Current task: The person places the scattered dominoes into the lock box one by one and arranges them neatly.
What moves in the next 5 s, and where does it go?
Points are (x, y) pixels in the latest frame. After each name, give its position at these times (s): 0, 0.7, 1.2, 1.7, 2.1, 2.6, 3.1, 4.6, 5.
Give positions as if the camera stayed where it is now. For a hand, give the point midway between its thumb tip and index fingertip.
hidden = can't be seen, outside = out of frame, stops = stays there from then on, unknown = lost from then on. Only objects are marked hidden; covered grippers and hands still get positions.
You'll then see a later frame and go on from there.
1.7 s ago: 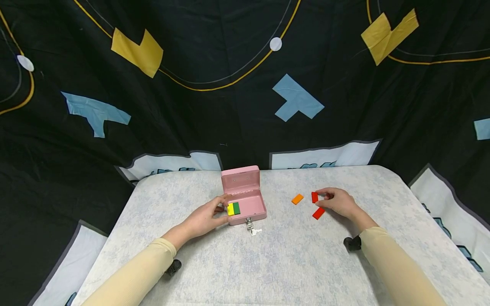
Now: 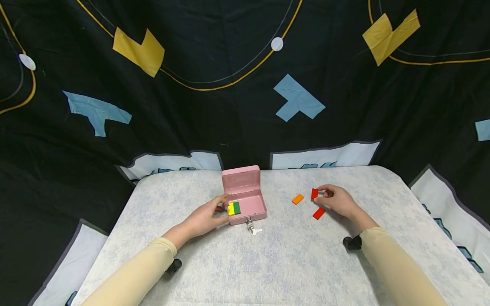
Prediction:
red domino: (315, 195) (303, 192) (290, 193) (282, 194) (278, 196) (272, 196) (266, 197) (250, 200) (247, 201)
right hand: (309, 194) (297, 191) (285, 193) (277, 195) (273, 196) (267, 197) (262, 197) (245, 200) (243, 200)

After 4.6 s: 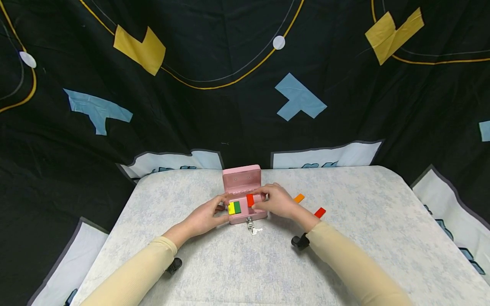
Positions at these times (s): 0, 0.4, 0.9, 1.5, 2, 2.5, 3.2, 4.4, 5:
red domino: (250, 200) (247, 200) (244, 201) (242, 201) (242, 202) stops

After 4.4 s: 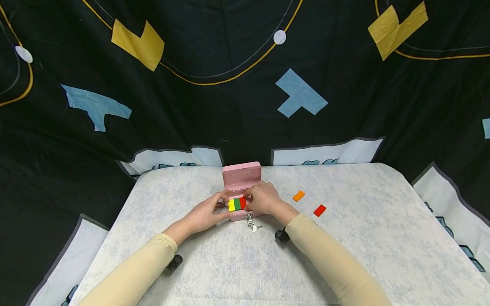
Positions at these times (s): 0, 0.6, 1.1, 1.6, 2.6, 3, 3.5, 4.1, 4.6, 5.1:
right hand: (239, 202) (239, 202) (237, 201) (241, 196) (272, 191) (282, 195) (296, 200) (305, 200) (308, 205) (313, 208)

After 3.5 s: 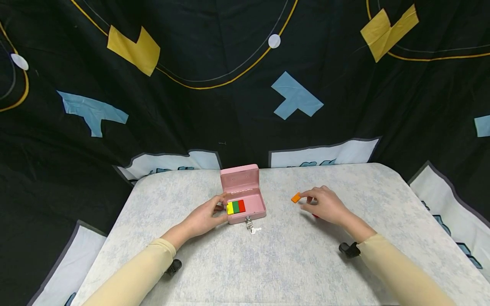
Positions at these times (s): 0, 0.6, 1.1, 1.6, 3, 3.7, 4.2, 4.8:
right hand: (294, 201) (303, 201) (306, 206) (311, 209) (313, 212) stops

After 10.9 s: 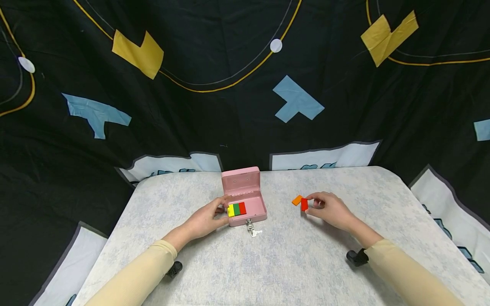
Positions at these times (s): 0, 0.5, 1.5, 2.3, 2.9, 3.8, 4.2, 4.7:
red domino: (304, 204) (292, 201) (272, 201) (263, 201) (256, 200) (250, 202) (248, 204) (247, 206)
right hand: (299, 205) (286, 202) (269, 200) (259, 200) (252, 200) (246, 202) (244, 204) (243, 205)

